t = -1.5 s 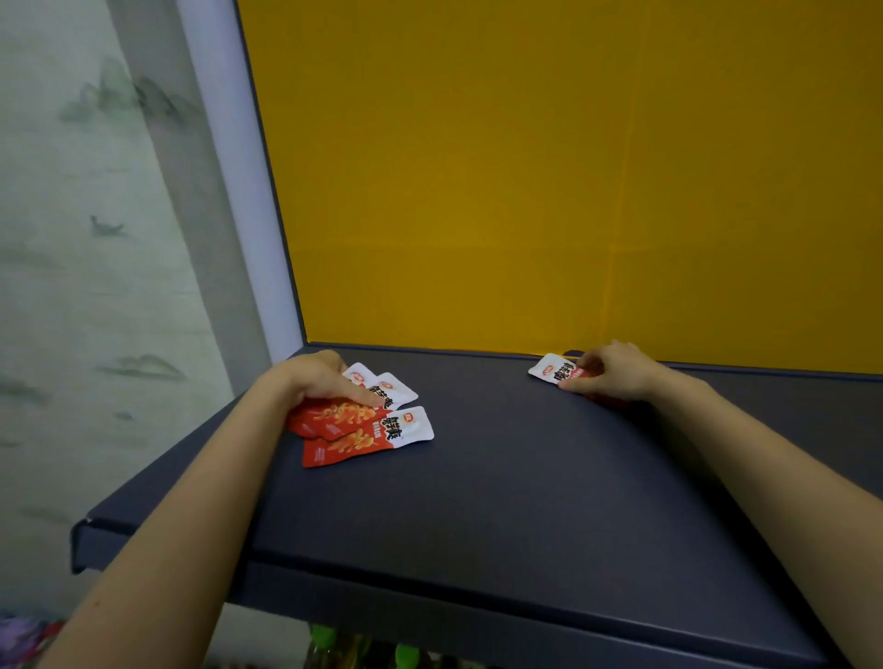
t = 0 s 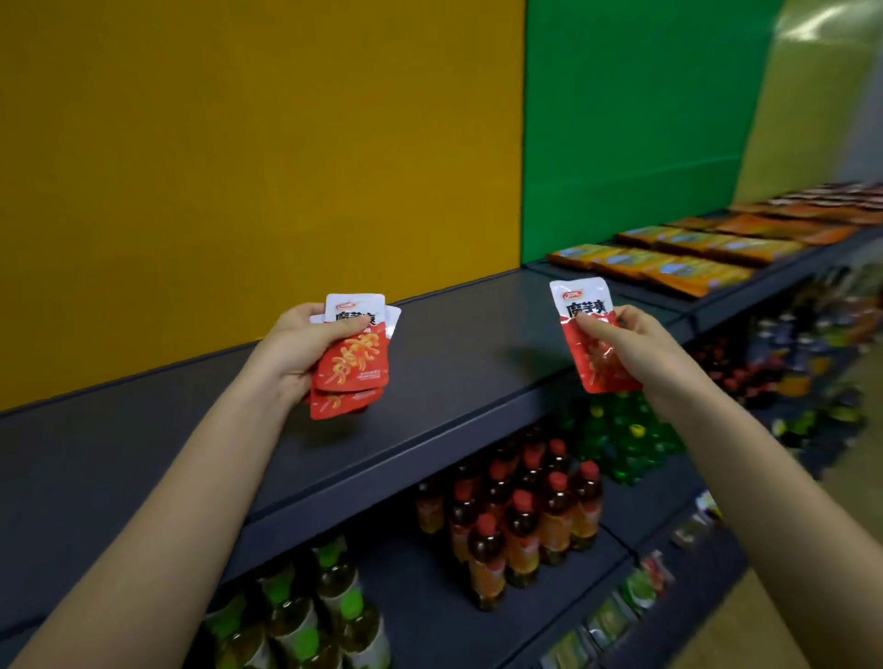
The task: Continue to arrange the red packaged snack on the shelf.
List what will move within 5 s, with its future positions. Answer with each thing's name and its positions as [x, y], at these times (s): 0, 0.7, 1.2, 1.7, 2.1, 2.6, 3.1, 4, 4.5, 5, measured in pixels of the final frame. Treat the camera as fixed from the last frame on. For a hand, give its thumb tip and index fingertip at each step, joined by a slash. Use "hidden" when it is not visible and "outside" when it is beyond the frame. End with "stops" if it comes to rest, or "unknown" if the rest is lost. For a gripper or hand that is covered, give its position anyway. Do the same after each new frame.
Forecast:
red and white snack packet: [595, 335] outside outside outside outside outside outside outside stops
red and white snack packet: [353, 342] outside outside outside outside outside outside outside outside outside
red and white snack packet: [352, 395] [882, 462] outside outside outside outside outside outside outside outside
red and white snack packet: [338, 410] [843, 474] outside outside outside outside outside outside outside outside
left hand: [368, 319]/[355, 311] outside outside outside outside outside outside outside outside outside
right hand: [574, 311]/[588, 321] outside outside outside outside outside outside outside outside outside

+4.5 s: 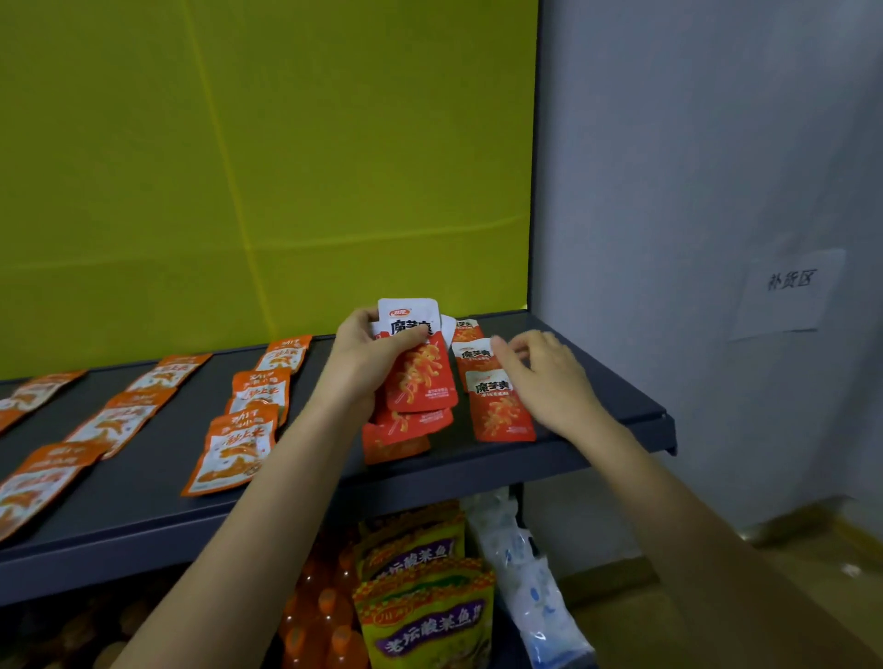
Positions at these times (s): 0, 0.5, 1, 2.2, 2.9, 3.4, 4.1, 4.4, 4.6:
red and white snack packet: [415, 355] [508, 301] [537, 257] [548, 312] stops
red and white snack packet: [413, 419] [505, 346] [478, 288] [486, 313] [543, 350] [552, 353] [564, 335] stops
red and white snack packet: [395, 443] [488, 356] [487, 306] [495, 342] [499, 329] [539, 362] [578, 382] [573, 387] [572, 392]
left hand: [428, 327]/[402, 314] [485, 290]/[496, 294] [468, 282]/[471, 278] [488, 305]/[480, 302] [500, 296]/[492, 307] [545, 328]/[526, 333] [508, 316]/[509, 326] [514, 322]/[514, 327] [517, 320]/[517, 320]
right hand: [490, 337]/[502, 347] [502, 305]/[505, 298] [526, 262]/[525, 267] [530, 280]/[526, 313] [548, 328]/[553, 345] [552, 321]/[561, 335] [581, 360]/[587, 375] [580, 365]/[591, 379] [578, 338]/[581, 344]

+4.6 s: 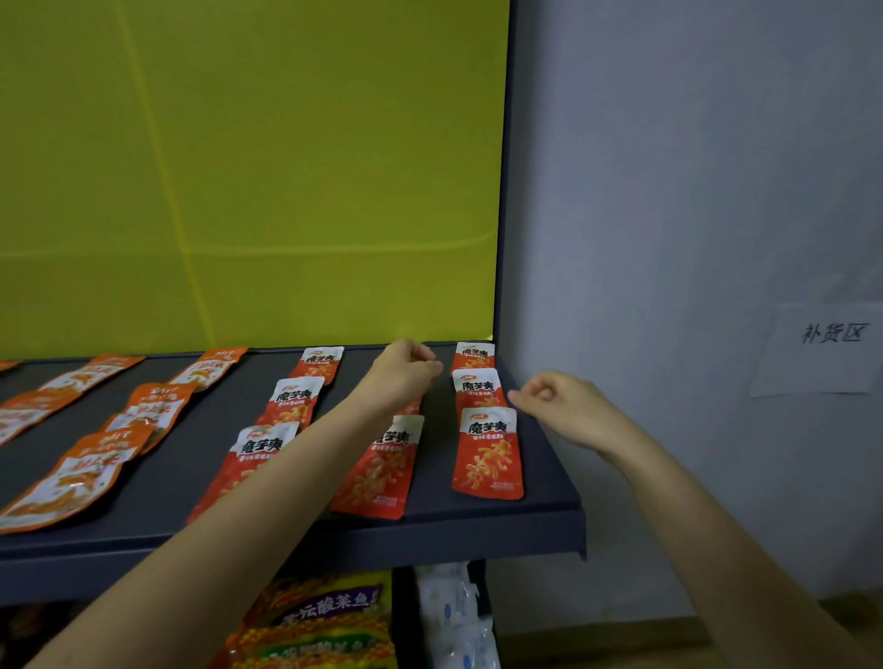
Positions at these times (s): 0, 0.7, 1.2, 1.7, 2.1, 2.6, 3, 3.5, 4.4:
red and white snack packet: [488, 452] [488, 452] [488, 452] [488, 452] [488, 452] [485, 457] [490, 456] [492, 453] [491, 426]
red and white snack packet: [402, 385] [402, 385] [402, 385] [402, 385] [402, 385] [402, 385] [402, 385] [402, 385] [372, 398]
left hand: [439, 360]/[437, 361] [466, 367]/[450, 359] [457, 367]/[448, 357] [459, 372]/[454, 361] [453, 385]/[458, 387] [460, 410]/[460, 382] [475, 435]/[485, 406] [476, 428]/[478, 394] [377, 377]/[364, 368]
right hand: [504, 390]/[515, 396] [481, 373]/[482, 353] [484, 366]/[491, 347] [490, 365]/[491, 350] [494, 380]/[485, 391] [517, 412]/[513, 399] [507, 421]/[505, 397] [508, 414]/[508, 392] [407, 381]/[413, 382]

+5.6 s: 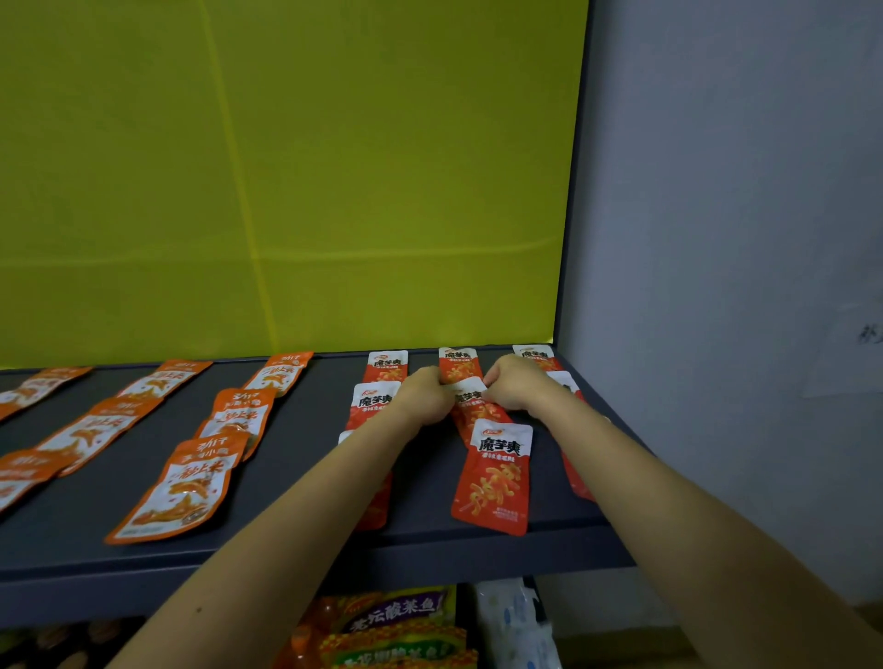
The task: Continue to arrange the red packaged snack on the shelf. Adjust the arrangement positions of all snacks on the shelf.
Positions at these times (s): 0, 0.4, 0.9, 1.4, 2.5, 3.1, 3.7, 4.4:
red and white snack packet: [494, 476] [494, 476] [494, 476] [494, 476] [487, 475] [476, 477] stops
left hand: [451, 388]/[453, 396] [445, 386]/[446, 394] [442, 384]/[445, 382] [437, 388]/[437, 388] [460, 443]/[452, 432] [352, 382]/[348, 396] [341, 390]/[343, 373] [319, 391]/[328, 393]
right hand: [490, 391]/[491, 397] [492, 387]/[493, 380] [480, 384]/[488, 391] [474, 383]/[482, 386] [482, 460]/[490, 438] [380, 382]/[391, 379] [374, 386]/[383, 387] [364, 375]/[366, 382]

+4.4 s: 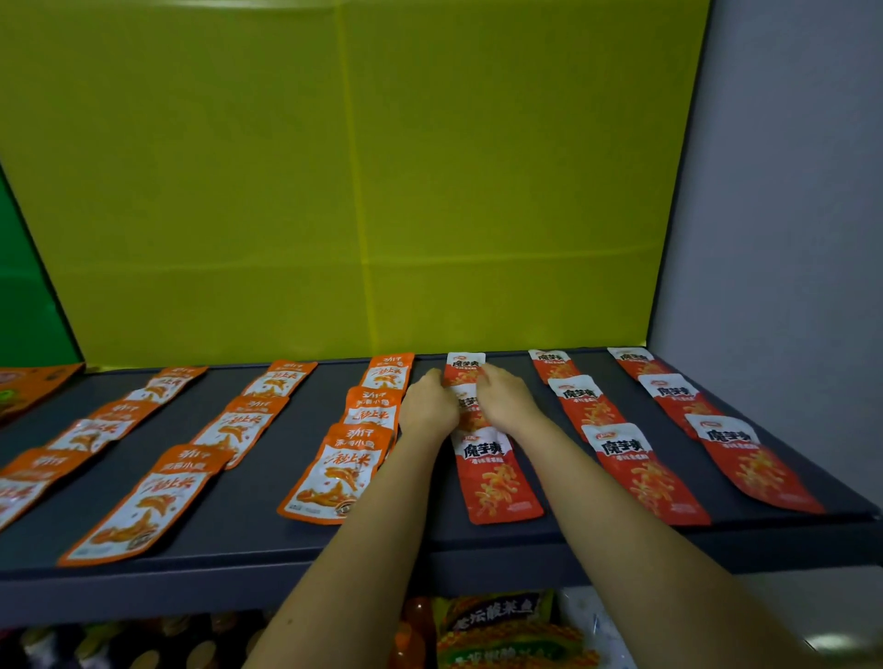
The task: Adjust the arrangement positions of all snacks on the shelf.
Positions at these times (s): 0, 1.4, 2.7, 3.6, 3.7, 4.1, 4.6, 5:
left hand: [443, 391]/[446, 393] [464, 424]/[469, 396] [349, 396]/[350, 386] [312, 444]/[318, 425] [314, 448]/[321, 420] [317, 452]/[323, 423] [203, 372]/[220, 355] [213, 403]/[216, 409]
right hand: [483, 376]/[478, 383] [489, 421]/[478, 394] [382, 388]/[394, 384] [359, 431]/[358, 416] [355, 435]/[356, 416] [351, 439]/[365, 407] [289, 383]/[305, 369] [252, 397]/[271, 393]

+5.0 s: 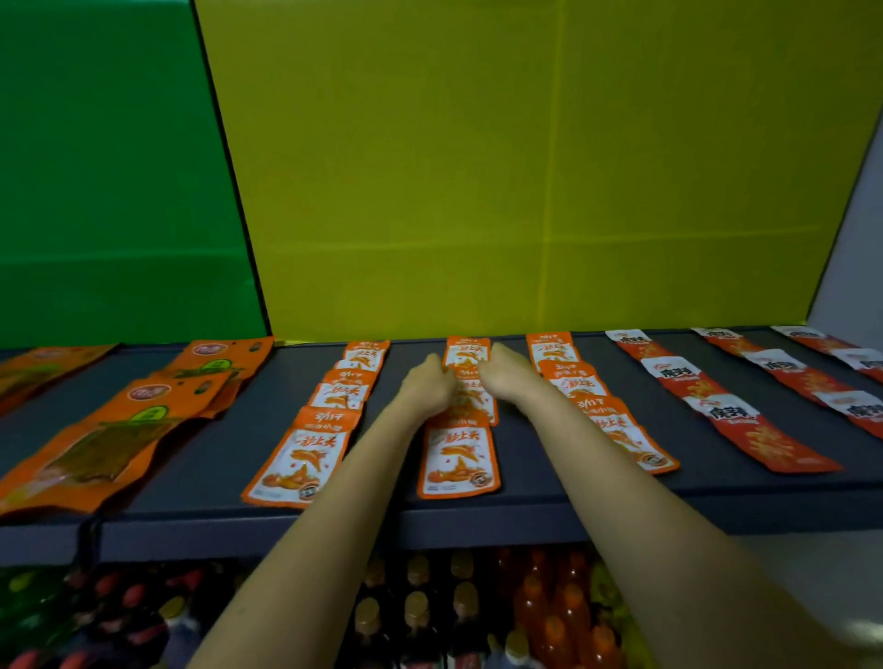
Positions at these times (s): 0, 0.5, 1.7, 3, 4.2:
left hand: [446, 369]/[436, 376] [450, 368]/[443, 365] [423, 369]/[422, 366] [336, 352]/[336, 342] [323, 373]/[327, 370]
right hand: [484, 363]/[484, 362] [475, 366]/[481, 353] [478, 380]/[482, 378] [416, 369]/[410, 352] [350, 367]/[364, 352]

